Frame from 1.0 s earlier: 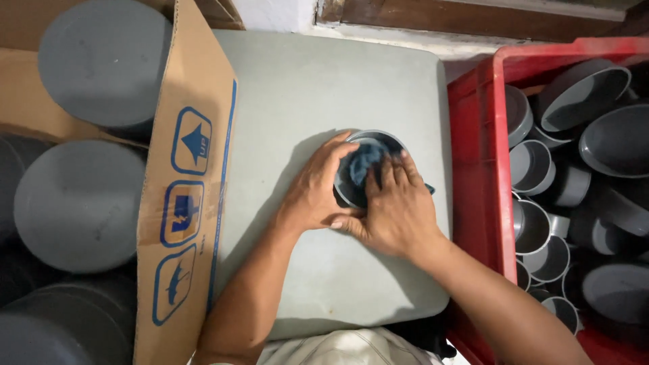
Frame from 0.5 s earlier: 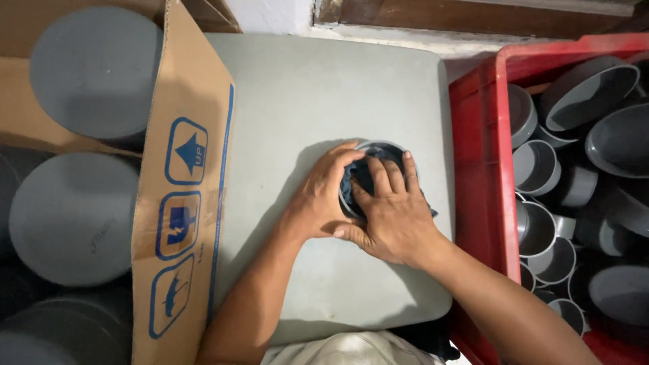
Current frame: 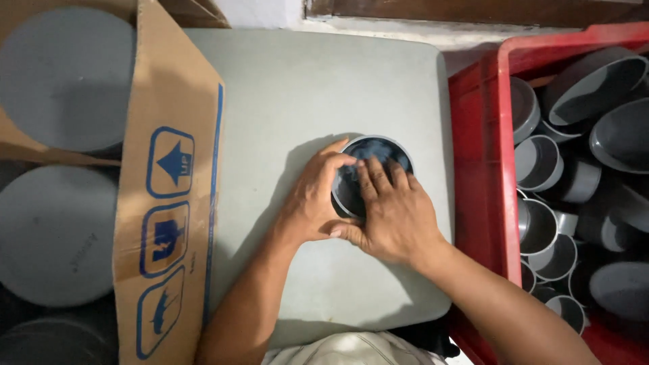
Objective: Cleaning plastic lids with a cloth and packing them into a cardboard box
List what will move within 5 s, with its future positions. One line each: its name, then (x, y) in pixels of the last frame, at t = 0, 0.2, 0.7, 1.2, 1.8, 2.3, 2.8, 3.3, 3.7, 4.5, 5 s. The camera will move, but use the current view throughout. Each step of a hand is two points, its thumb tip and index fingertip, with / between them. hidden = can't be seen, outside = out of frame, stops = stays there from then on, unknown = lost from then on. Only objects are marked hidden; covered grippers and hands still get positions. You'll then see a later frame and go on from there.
round gray plastic lid: (372, 176) (378, 178) (371, 184) (369, 176) (369, 177) (370, 181) (321, 147) (345, 168) (347, 174) (346, 180) (347, 186)
dark blue cloth: (377, 162) (380, 170) (351, 206) (365, 188) (364, 175) (369, 194) (418, 217) (424, 207) stops
left hand: (366, 226)/(354, 160) (370, 230)/(358, 165) (367, 241)/(370, 162) (364, 198)/(360, 167) (366, 233)/(361, 159) (361, 228)/(363, 166) (344, 190)/(306, 140) (358, 216)/(323, 142) (335, 212)/(307, 128) (328, 170)/(315, 150) (324, 168)/(325, 139)
right hand: (331, 235)/(363, 168) (328, 232)/(375, 176) (336, 249)/(350, 225) (328, 242)/(358, 213) (331, 228)/(356, 168) (336, 232)/(365, 218) (357, 217)/(398, 216) (355, 228)/(375, 140) (368, 213)/(383, 156) (359, 231)/(360, 145) (358, 237)/(363, 151)

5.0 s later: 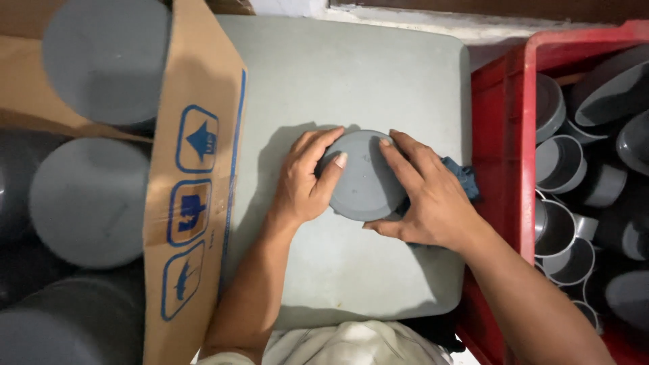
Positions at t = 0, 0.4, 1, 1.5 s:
round gray plastic lid: (363, 175) (367, 189) (190, 280) outside
left hand: (342, 156)/(344, 128) (338, 204)/(316, 149) outside outside
right hand: (371, 226)/(381, 141) (375, 254)/(391, 149) (293, 331)/(207, 197) outside

